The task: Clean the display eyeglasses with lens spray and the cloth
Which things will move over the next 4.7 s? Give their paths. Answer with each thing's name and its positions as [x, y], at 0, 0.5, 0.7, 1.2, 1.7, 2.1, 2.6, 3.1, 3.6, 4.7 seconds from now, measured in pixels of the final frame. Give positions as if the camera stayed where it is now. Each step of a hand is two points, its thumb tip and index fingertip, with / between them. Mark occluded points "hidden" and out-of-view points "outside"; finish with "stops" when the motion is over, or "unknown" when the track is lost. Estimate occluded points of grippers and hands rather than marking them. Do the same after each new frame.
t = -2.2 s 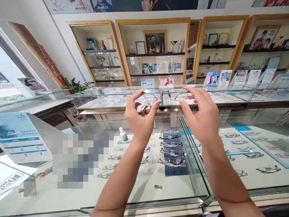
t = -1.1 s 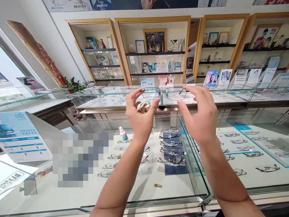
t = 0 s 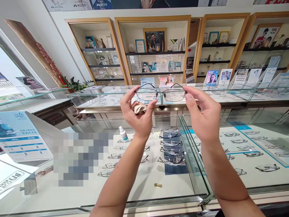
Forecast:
thin black-rimmed eyeglasses: [161, 93] [163, 94] [163, 94] [161, 95] [163, 98] [169, 106] [164, 97] [141, 119] [142, 144] [147, 135]
beige cleaning cloth: [140, 108] [141, 108] [143, 107] [143, 107] [146, 108] [150, 110] [154, 110] [138, 123] [138, 130] hidden
left hand: [156, 100]/[134, 89] [158, 100]/[140, 89] [159, 100]/[142, 88] [160, 100]/[142, 86] [165, 105]/[148, 87] [170, 111]/[160, 90] [172, 105]/[169, 108] [155, 120]/[152, 121] [137, 137]/[138, 137] [140, 138]/[141, 136]
right hand: [188, 96]/[182, 88] [187, 96]/[180, 91] [188, 95]/[181, 92] [187, 94]/[180, 92] [183, 97]/[178, 96] [171, 107]/[171, 110] [171, 104]/[167, 106] [155, 126]/[148, 122] [189, 133]/[189, 136] [192, 131]/[194, 136]

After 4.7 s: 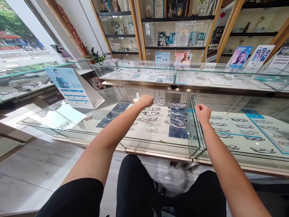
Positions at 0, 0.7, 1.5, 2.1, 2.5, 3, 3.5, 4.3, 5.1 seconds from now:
thin black-rimmed eyeglasses: [157, 101] [153, 90] stops
beige cleaning cloth: hidden hidden [166, 94] [165, 98] [165, 98] [165, 98] [166, 99] [168, 100] [159, 95]
left hand: [151, 105]/[151, 104] [155, 103]/[154, 102] [176, 93]/[173, 95] [175, 97]/[172, 99] [174, 97]/[172, 99] [174, 97]/[172, 100] [173, 98]/[171, 101] [175, 99]/[174, 102] [166, 92]/[165, 94]
right hand: [197, 106]/[197, 111] [196, 106]/[196, 110] [197, 105]/[199, 110] [181, 97]/[180, 101] [174, 103]/[174, 104] [181, 100]/[181, 102] [192, 94]/[196, 91] [181, 99]/[183, 96] [183, 98]/[185, 102]

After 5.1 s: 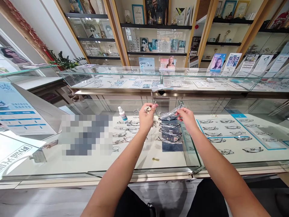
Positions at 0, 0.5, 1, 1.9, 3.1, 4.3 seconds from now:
clear-framed eyeglasses with tag: [167, 112] [167, 112] [170, 106] [185, 104] [184, 104] [168, 115]
beige cleaning cloth: [148, 109] [148, 109] [159, 114] [166, 134] stops
small white lens spray bottle: [123, 115] [123, 115] [123, 115] [123, 115] hidden [157, 113]
left hand: [156, 104]/[154, 107] [157, 104]/[155, 107] [170, 113]/[167, 115] [166, 119]/[165, 109] unknown
right hand: [175, 109]/[178, 113] [179, 108]/[183, 106] [166, 118]/[164, 114] [176, 109]/[174, 107] [177, 110]/[175, 109] [169, 119]/[165, 120]

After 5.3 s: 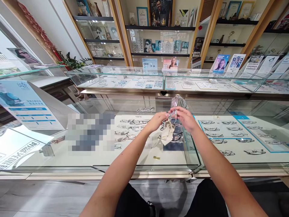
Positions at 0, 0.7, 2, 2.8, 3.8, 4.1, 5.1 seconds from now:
clear-framed eyeglasses with tag: [175, 108] [178, 106] [179, 106] [179, 107] [177, 108] [179, 110] [182, 108]
beige cleaning cloth: [167, 133] [167, 133] [168, 131] [167, 132] [161, 113] stops
small white lens spray bottle: [165, 116] [128, 103] [122, 113] stops
left hand: [169, 114]/[165, 121] [133, 105]/[132, 104] [165, 116]/[164, 117] [165, 123]/[163, 123] [157, 102]/[154, 103] [156, 101]/[156, 102] [156, 100]/[153, 106]
right hand: [175, 111]/[171, 110] [178, 109]/[174, 108] [179, 108]/[175, 107] [178, 109]/[174, 108] [179, 108]/[176, 108] [182, 108]/[179, 107] [185, 105]/[181, 105]

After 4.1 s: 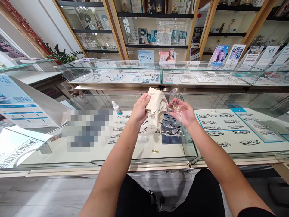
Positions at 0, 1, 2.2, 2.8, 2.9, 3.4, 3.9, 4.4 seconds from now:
clear-framed eyeglasses with tag: [176, 104] [179, 102] [176, 105] [170, 105] [167, 107] [168, 108] [166, 112] [166, 114]
beige cleaning cloth: [157, 105] [159, 106] [158, 104] [157, 104] [157, 104] [162, 101] [160, 107] [164, 104]
left hand: [152, 94]/[152, 96] [152, 94]/[149, 100] [153, 93]/[152, 100] [155, 94]/[154, 97] [155, 95]/[154, 97] [164, 101]/[164, 104] [165, 103]/[162, 103] [164, 103]/[165, 109]
right hand: [179, 101]/[176, 100] [182, 99]/[178, 99] [180, 102]/[176, 102] [171, 109]/[167, 109] [168, 110]/[164, 110] [165, 110]/[162, 112] [164, 113]/[163, 117] [168, 112]/[167, 116]

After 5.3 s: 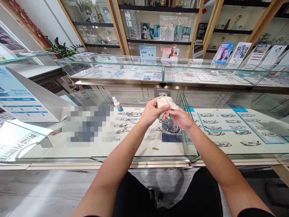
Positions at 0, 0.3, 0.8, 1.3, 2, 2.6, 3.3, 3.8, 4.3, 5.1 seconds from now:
left hand: [172, 105]/[167, 106] [170, 100]/[166, 107] [164, 101]/[166, 109] [170, 111]/[168, 106] [170, 107]/[167, 105] [172, 109]/[168, 109] [173, 109]/[169, 109] [172, 107]/[169, 110] [174, 110]/[168, 110] [169, 102]/[168, 112]

